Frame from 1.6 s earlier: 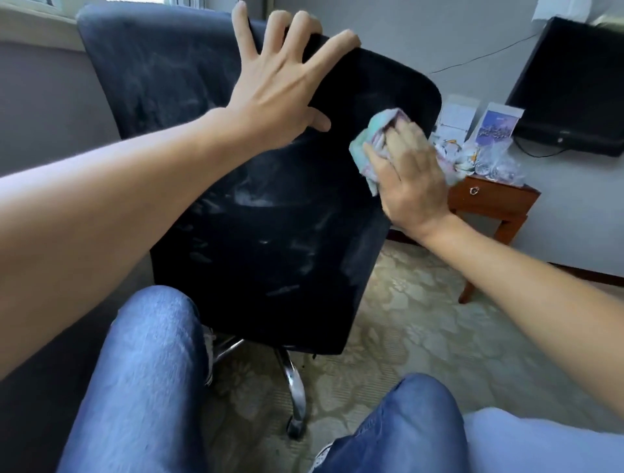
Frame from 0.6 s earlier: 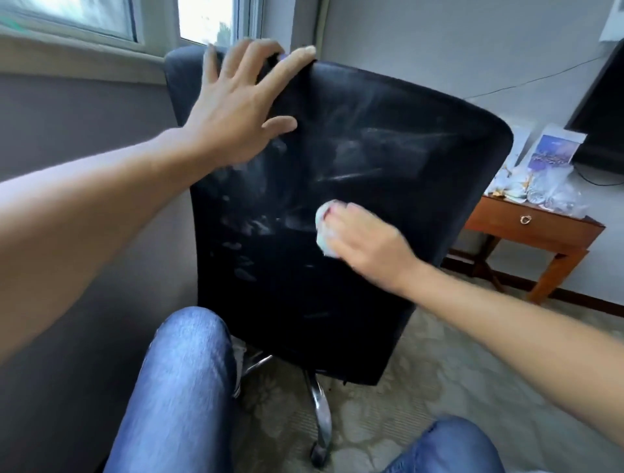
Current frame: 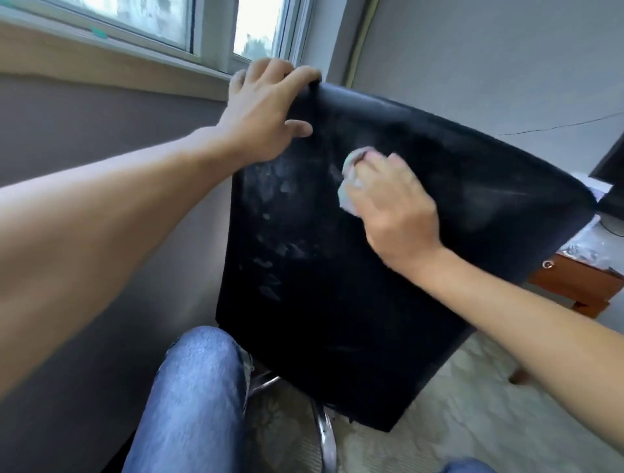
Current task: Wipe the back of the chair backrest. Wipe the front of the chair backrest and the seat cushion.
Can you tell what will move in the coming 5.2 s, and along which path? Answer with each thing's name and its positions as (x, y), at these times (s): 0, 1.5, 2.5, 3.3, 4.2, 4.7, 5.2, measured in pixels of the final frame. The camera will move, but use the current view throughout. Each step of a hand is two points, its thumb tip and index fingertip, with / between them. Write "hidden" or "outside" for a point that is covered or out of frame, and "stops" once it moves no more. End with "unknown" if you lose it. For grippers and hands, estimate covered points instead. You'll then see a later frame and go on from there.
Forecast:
black leather swivel chair: (331, 288) (386, 306) (429, 332) (424, 313) (415, 305) (429, 334) (429, 326)
light green and pink cloth: (355, 179) (537, 243) (324, 364) (419, 386) (397, 396) (575, 337) (466, 405)
left hand: (305, 124)/(309, 73) (366, 125)/(372, 110) (476, 175)/(478, 145) (335, 342)/(347, 321) (305, 342)/(302, 322) (307, 377)/(293, 358) (324, 367)/(315, 341)
right hand: (359, 183)/(355, 172) (515, 252)/(547, 229) (309, 375)/(320, 349) (416, 391)/(433, 367) (393, 384)/(404, 387) (565, 344)/(587, 317) (472, 420)/(480, 398)

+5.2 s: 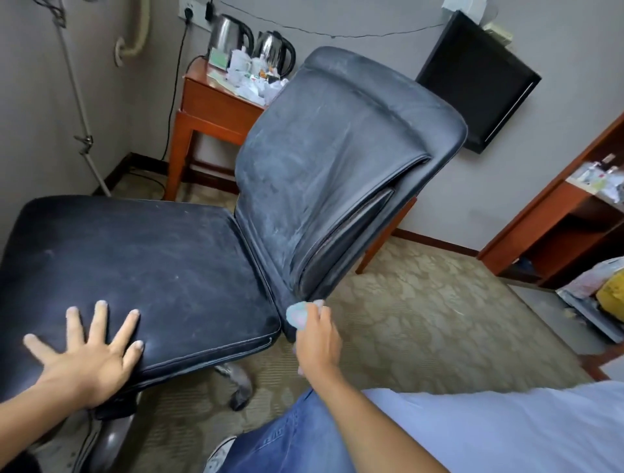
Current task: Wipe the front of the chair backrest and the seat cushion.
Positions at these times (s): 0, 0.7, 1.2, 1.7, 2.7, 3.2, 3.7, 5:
black leather swivel chair: (268, 249) (263, 243) (265, 245) (254, 224) (248, 211) (260, 222) (264, 227) (266, 249)
light green and pink cloth: (300, 316) (317, 240) (407, 107) (379, 130) (351, 158) (381, 170) (392, 184) (380, 102)
left hand: (140, 326)/(125, 298) (133, 363)/(131, 345) (152, 348)/(147, 327) (182, 350)/(170, 331) (218, 322)/(210, 300) (199, 321)/(194, 308) (189, 340)/(191, 321) (233, 341)/(227, 333)
right hand: (305, 328)/(312, 306) (299, 263)/(291, 259) (407, 125)/(408, 110) (341, 149)/(347, 126) (339, 146)/(356, 130) (368, 154)/(390, 134) (379, 169)/(403, 142) (388, 118)/(390, 99)

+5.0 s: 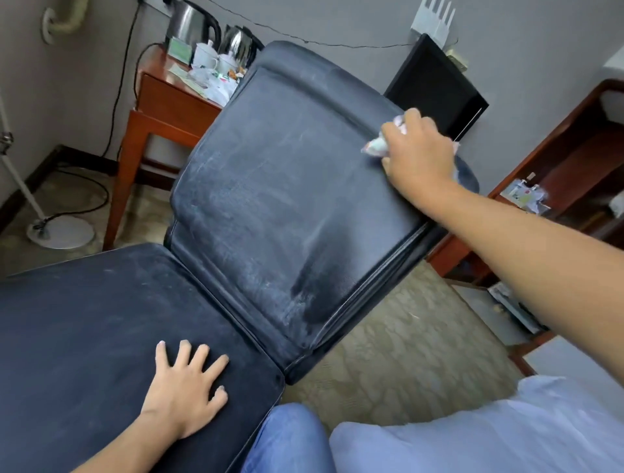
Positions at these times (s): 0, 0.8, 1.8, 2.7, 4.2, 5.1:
black leather swivel chair: (249, 283) (244, 284) (244, 283) (235, 282) (246, 285) (229, 278)
light green and pink cloth: (388, 141) (330, 218) (338, 130) (267, 216) (200, 226) (181, 195)
left hand: (214, 399)/(204, 385) (213, 387)/(209, 361) (210, 384)/(208, 358) (203, 373)/(199, 355) (146, 308)/(137, 297) (150, 287)/(144, 264)
right hand: (395, 159)/(398, 139) (315, 225)/(311, 208) (355, 146)/(352, 130) (255, 238)/(243, 219) (210, 227)/(208, 234) (194, 203)/(191, 209)

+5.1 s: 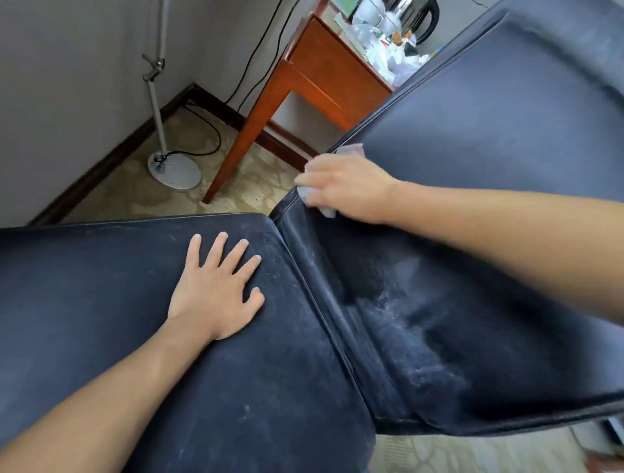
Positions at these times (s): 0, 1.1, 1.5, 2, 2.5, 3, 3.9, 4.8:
black leather swivel chair: (351, 302) (357, 306) (356, 308) (344, 296) (350, 299) (312, 261) (280, 247) (267, 227)
light green and pink cloth: (327, 180) (408, 256) (434, 356) (350, 335) (357, 399) (345, 316) (353, 296) (268, 246)
left hand: (261, 283)/(259, 248) (256, 313)/(257, 273) (255, 320)/(255, 278) (252, 321)/(252, 279) (251, 326)/(249, 283) (249, 334)/(231, 286) (202, 333)/(199, 293) (176, 316)/(181, 278)
right hand: (337, 195)/(333, 202) (429, 270)/(406, 278) (470, 378)/(454, 385) (340, 340)/(340, 332) (352, 447)/(360, 403) (347, 332)/(365, 321) (356, 314)/(363, 308) (283, 259)/(281, 248)

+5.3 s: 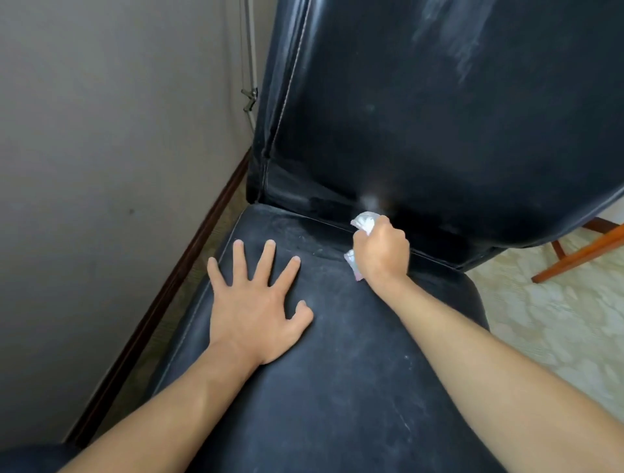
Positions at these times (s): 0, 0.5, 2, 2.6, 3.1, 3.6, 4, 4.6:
black leather swivel chair: (361, 205) (358, 217) (366, 218) (377, 222) (382, 229) (367, 239) (365, 244) (376, 247)
light green and pink cloth: (364, 229) (275, 195) (276, 217) (418, 258) (348, 275) (302, 314) (285, 315) outside
left hand: (308, 299)/(296, 253) (305, 295)/(296, 254) (265, 287)/(254, 267) (270, 295)/(254, 257) (238, 323)/(230, 277) (183, 265)/(211, 267) (200, 297)/(223, 288) (255, 351)/(257, 309)
right hand: (369, 235)/(364, 230) (289, 199)/(302, 200) (268, 239)/(278, 227) (413, 281)/(422, 266) (359, 300)/(360, 271) (254, 286)/(274, 285) (267, 318)/(285, 301) outside

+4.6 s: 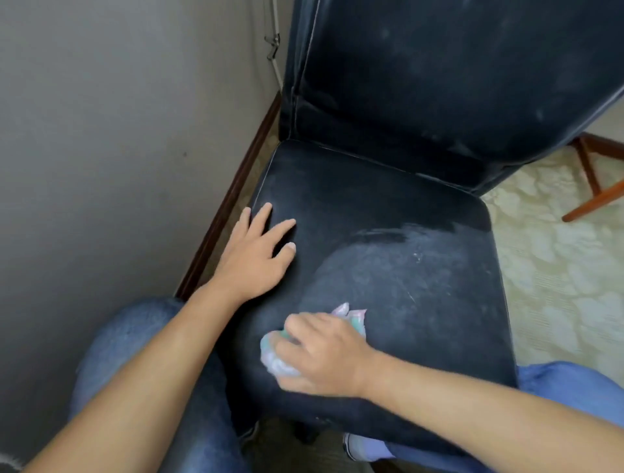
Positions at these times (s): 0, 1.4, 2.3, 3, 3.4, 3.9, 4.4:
black leather swivel chair: (385, 161) (395, 173) (389, 170) (396, 179) (388, 184) (370, 186) (371, 193)
light green and pink cloth: (297, 346) (472, 205) (468, 190) (492, 365) (392, 361) (406, 455) hidden
left hand: (292, 243)/(291, 218) (369, 299)/(363, 264) (383, 294)/(375, 255) (350, 304)/(349, 263) (328, 296)/(334, 263) (335, 313)/(340, 277) (350, 318)/(347, 276)
right hand: (278, 350)/(283, 332) (470, 200)/(482, 207) (463, 189)/(475, 193) (494, 363)/(494, 371) (388, 359)/(389, 364) (341, 390)/(340, 380) (419, 430)/(424, 432)

